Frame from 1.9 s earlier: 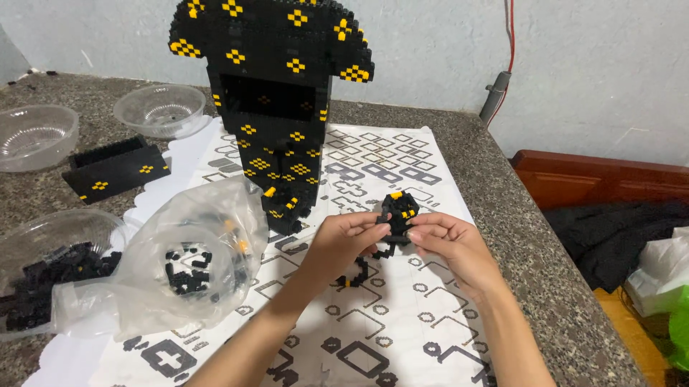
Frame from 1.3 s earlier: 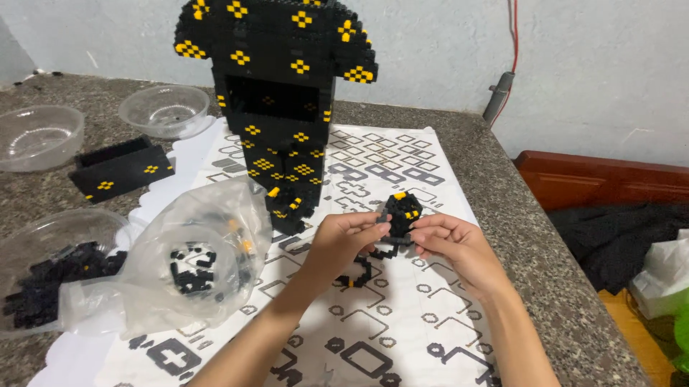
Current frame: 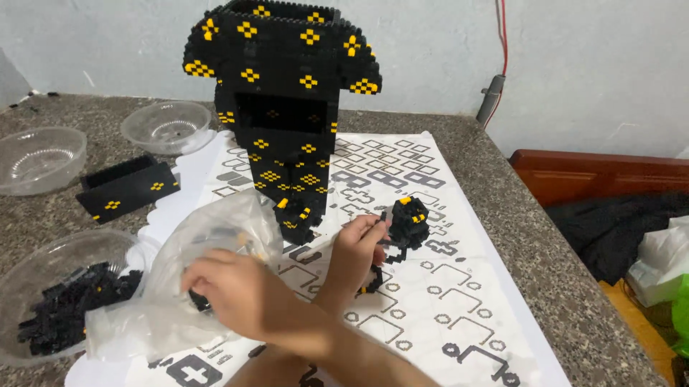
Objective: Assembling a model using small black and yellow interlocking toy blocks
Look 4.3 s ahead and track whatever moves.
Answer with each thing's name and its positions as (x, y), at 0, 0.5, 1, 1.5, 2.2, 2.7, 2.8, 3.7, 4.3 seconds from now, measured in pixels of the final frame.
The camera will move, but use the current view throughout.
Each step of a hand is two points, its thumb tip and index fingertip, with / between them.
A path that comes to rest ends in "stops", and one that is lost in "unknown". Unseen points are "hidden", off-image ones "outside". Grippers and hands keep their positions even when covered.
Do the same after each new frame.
U-shaped black block piece: (385, 229) (378, 225) (366, 224) (367, 224) (379, 230) stops
left hand: (380, 224)/(388, 231) (402, 233)/(388, 224) (395, 230)/(387, 225) (394, 231)/(391, 226) (402, 243)/(397, 228) (405, 247)/(399, 229) (405, 244)/(399, 227) (407, 244)/(403, 233) (407, 244)/(402, 237)
right hand: (209, 286)/(192, 291) (421, 224)/(422, 201) (430, 224)/(430, 209) (426, 231)/(421, 208) (413, 240)/(411, 217) stops

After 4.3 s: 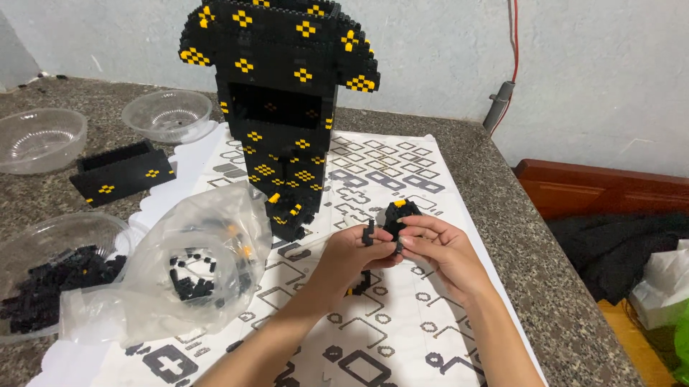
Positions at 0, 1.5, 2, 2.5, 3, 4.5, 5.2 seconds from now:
U-shaped black block piece: (370, 235) (398, 257) (397, 281) (392, 293) (399, 293) stops
small white plastic hammer: hidden hidden (349, 236) (405, 263) (419, 274) (399, 274) (409, 276)
left hand: (396, 247)/(392, 240) (400, 249)/(389, 225) (341, 238)/(340, 233) (402, 264)/(404, 266) (420, 280)/(404, 291) (391, 286)/(394, 286) (415, 281)/(399, 297)
right hand: (402, 242)/(403, 222) (414, 248)/(410, 231) (418, 273)/(409, 259) (403, 284)/(404, 273) (404, 284)/(407, 277) (405, 283)/(404, 272) (413, 283)/(408, 282)

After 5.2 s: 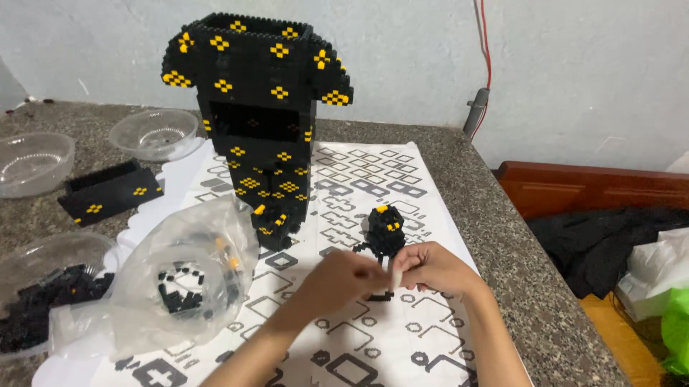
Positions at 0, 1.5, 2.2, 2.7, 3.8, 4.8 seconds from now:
U-shaped black block piece: (380, 297) (382, 294) (372, 290) (371, 289) (371, 287) (345, 256)
small white plastic hammer: (392, 276) (390, 272) (339, 239) (346, 242) (337, 242) (337, 242)
left hand: (396, 280)/(382, 296) (398, 280)/(392, 284) (345, 243)/(343, 241) (354, 247)/(351, 248) (209, 270)/(217, 262) (337, 221)/(338, 208)
right hand: (398, 283)/(393, 283) (432, 218)/(436, 215) (385, 297)/(385, 283) (380, 295)/(383, 280) (386, 285)/(386, 270) (360, 262)/(356, 251)

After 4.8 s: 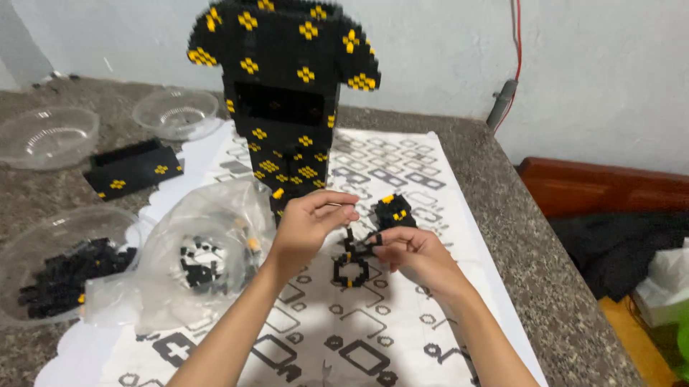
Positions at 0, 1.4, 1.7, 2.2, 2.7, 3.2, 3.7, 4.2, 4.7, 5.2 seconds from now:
U-shaped black block piece: (362, 246) (323, 260) (324, 261) (324, 262) (332, 265) (328, 239) (261, 207) (269, 208) (324, 249) (344, 251)
left hand: (355, 211)/(356, 197) (341, 215)/(346, 211) (343, 216)/(348, 212) (344, 217)/(348, 212) (358, 227)/(360, 219) (323, 196)/(331, 192) (252, 167)/(256, 161) (269, 172)/(274, 165) (330, 201)/(339, 193) (350, 217)/(351, 216)
right hand: (377, 253)/(372, 242) (390, 230)/(414, 209) (394, 227)/(420, 214) (394, 223)/(423, 207) (401, 212)/(432, 201) (444, 199)/(436, 211) (406, 215)/(403, 224) (413, 210)/(426, 201) (383, 224)/(372, 223) (354, 252)/(351, 240)

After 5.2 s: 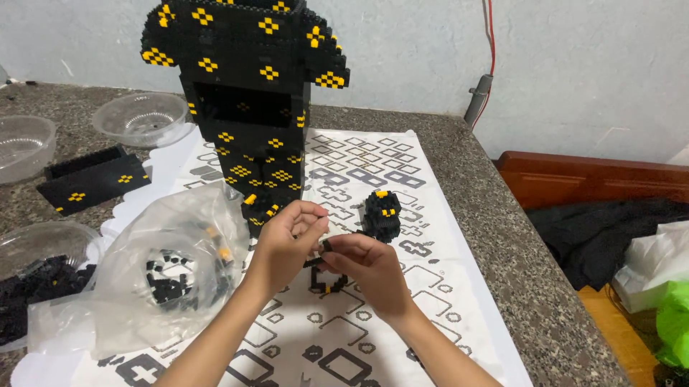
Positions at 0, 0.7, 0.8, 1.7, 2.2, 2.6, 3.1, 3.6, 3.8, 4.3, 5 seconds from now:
U-shaped black block piece: (318, 257) (317, 261) (318, 261) (311, 265) (303, 272) (303, 273) (307, 270) (310, 267) (309, 268) (311, 269) (362, 305)
left hand: (324, 221)/(326, 219) (323, 234)/(335, 230) (326, 234)/(334, 230) (324, 243)/(330, 237) (315, 254)/(322, 251) (314, 255)/(323, 252) (318, 250)/(326, 243) (318, 248)/(328, 243) (319, 249)/(329, 245) (321, 250)/(333, 246) (312, 251)/(314, 238)
right hand: (329, 257)/(326, 244) (334, 251)/(330, 244) (336, 251)/(330, 244) (329, 257)/(328, 247) (325, 267)/(329, 246) (324, 267)/(328, 246) (327, 261)/(330, 243) (329, 262)/(332, 240) (329, 265)/(333, 240) (329, 264)/(333, 239) (379, 296)/(381, 277)

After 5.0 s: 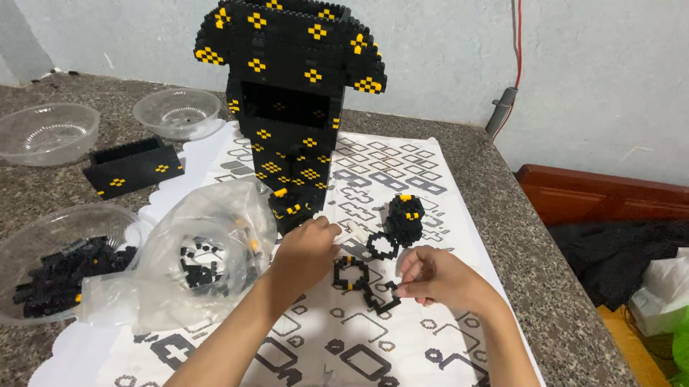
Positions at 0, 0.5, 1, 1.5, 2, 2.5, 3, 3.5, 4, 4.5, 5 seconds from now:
U-shaped black block piece: (383, 303) (382, 302) (384, 301) (381, 305) (381, 305) (390, 299) (401, 301) stops
small white plastic hammer: (352, 230) (356, 230) (391, 268) (393, 266) (387, 248) (389, 233) (407, 263) (406, 276) (405, 267) (410, 285) (397, 252)
left hand: (334, 249)/(336, 236) (336, 235)/(342, 238) (372, 269)/(384, 267) (381, 269)/(387, 270) (368, 249)/(380, 242) (371, 238)/(384, 232) (391, 269)/(405, 265) (390, 278)/(404, 273) (390, 264)/(404, 269) (403, 285)/(411, 287) (377, 256)/(388, 250)
right hand: (400, 296)/(402, 278) (393, 304)/(390, 279) (395, 305)/(391, 268) (402, 294)/(392, 265) (425, 252)/(421, 238) (401, 297)/(395, 278) (445, 231)/(444, 226) (453, 222)/(454, 222) stops

